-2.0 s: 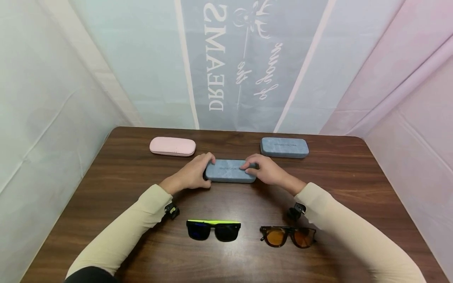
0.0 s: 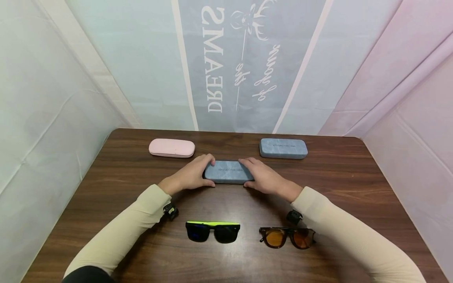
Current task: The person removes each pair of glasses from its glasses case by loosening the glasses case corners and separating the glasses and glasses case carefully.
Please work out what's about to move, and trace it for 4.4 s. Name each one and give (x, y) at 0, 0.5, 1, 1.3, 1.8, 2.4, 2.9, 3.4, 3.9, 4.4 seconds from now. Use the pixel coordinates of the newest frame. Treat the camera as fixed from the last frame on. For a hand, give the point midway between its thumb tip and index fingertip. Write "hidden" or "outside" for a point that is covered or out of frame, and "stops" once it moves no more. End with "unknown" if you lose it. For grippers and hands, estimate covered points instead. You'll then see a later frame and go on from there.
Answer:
blue-gray glasses case: (229, 172) (229, 172) (232, 170) (237, 169) (248, 169) (259, 172) (268, 171) (278, 171) (286, 170) (291, 171)
left hand: (217, 176) (217, 176) (221, 171) (226, 170) (237, 171) (248, 173) (257, 173) (268, 172) (276, 172) (281, 174)

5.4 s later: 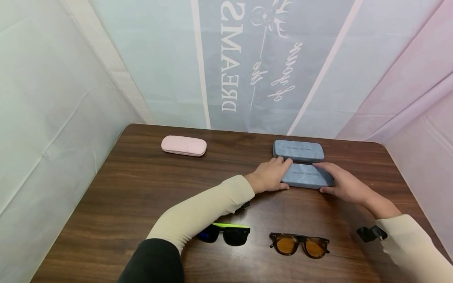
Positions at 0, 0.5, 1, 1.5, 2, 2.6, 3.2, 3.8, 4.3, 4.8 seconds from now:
left hand: (295, 178) (295, 177) (297, 174) (297, 168) (300, 164) (292, 162) (284, 156) unknown
right hand: (322, 178) (322, 178) (321, 175) (320, 170) (317, 166) (308, 163) (299, 159) (291, 153) unknown

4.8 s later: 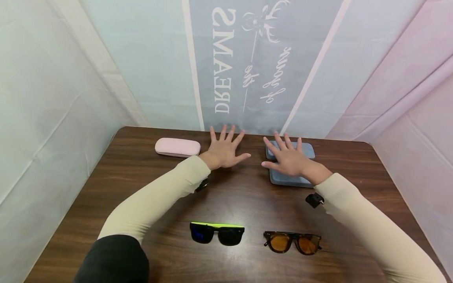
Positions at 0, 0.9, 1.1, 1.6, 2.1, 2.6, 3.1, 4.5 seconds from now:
left hand: (250, 142) (233, 141) (229, 139) (215, 136) (198, 133) (185, 132) (174, 136) (168, 147)

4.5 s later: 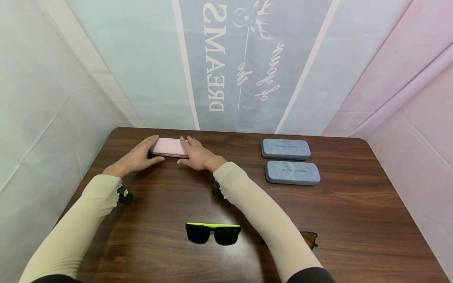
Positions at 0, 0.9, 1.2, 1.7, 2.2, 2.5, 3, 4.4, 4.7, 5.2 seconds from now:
pink glasses case: (171, 147) (171, 152) (173, 155) (176, 156) (180, 155) (185, 154) (193, 157) (218, 168) (223, 168) (224, 167)
left hand: (162, 146) (163, 151) (164, 155) (168, 157) (172, 156) (177, 155) (185, 158) (211, 170) (215, 170) (216, 169)
right hand: (181, 149) (188, 155) (189, 156) (193, 158) (198, 157) (203, 156) (212, 159) (236, 173) stops

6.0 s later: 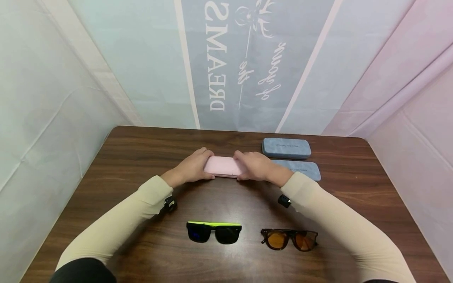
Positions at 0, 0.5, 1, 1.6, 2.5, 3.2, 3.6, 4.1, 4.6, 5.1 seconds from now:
right hand: (239, 170) (239, 168) (240, 167) (242, 165) (242, 162) (241, 160) (242, 159) (242, 154) stops

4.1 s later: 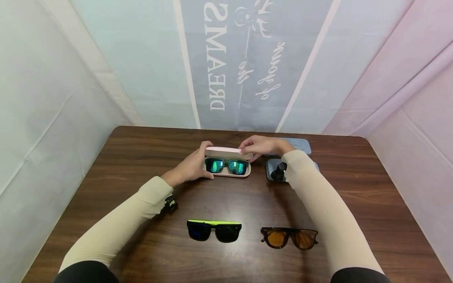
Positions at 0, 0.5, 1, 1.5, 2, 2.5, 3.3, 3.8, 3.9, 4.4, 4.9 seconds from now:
right hand: (242, 154) (242, 154) (241, 153) (240, 153) (239, 152) (240, 151) (239, 152) (238, 153) (238, 154) (233, 164) (227, 174)

